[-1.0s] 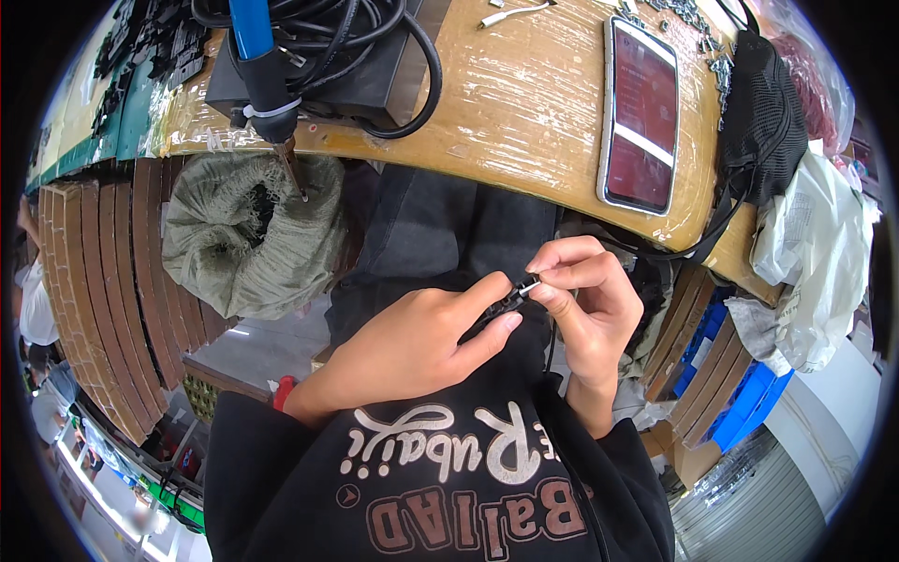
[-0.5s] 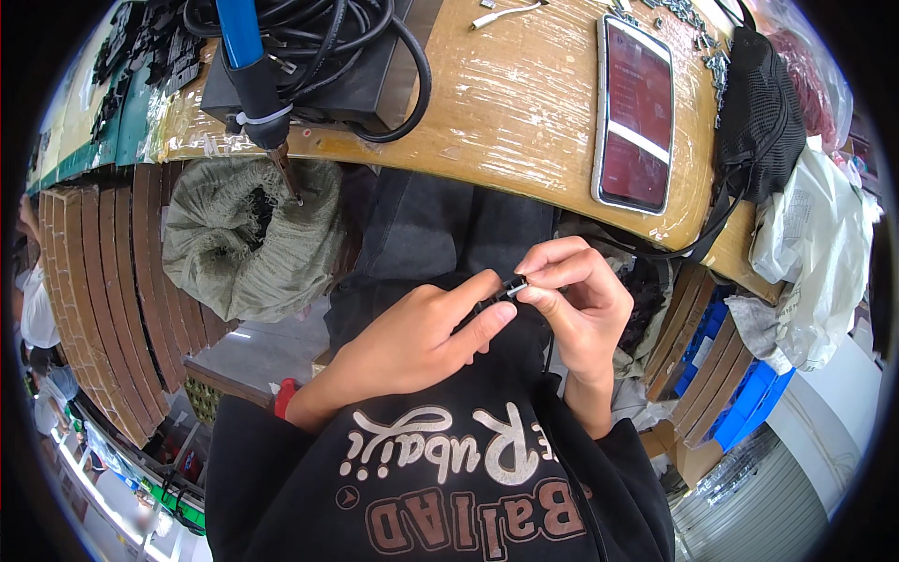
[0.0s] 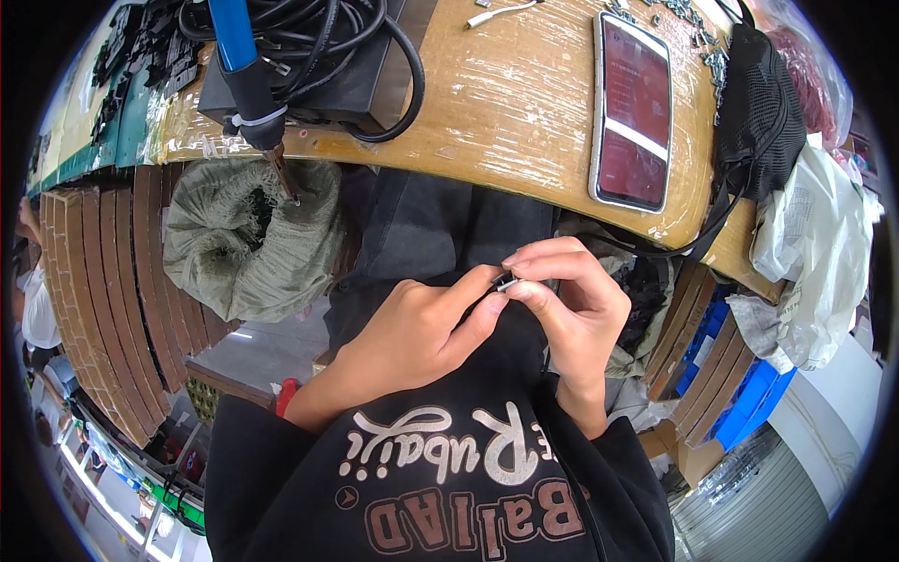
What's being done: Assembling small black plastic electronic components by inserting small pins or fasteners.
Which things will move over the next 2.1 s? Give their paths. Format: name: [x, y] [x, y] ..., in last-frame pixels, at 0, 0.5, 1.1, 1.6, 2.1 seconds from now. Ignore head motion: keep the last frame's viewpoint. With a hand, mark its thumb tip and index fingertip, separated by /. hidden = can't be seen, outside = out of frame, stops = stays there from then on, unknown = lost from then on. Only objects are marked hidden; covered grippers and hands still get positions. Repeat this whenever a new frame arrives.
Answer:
long black plastic component with metal clip: [497, 285] [493, 282] [488, 275] [496, 287] [441, 345]
left hand: [495, 306]/[488, 291] [494, 299]/[484, 286] [489, 296]/[473, 281] [494, 308]/[481, 291] [436, 301]/[463, 302]
right hand: [509, 289]/[519, 272] [505, 281]/[511, 266] [500, 277]/[510, 265] [501, 286]/[519, 277] [464, 287]/[454, 275]

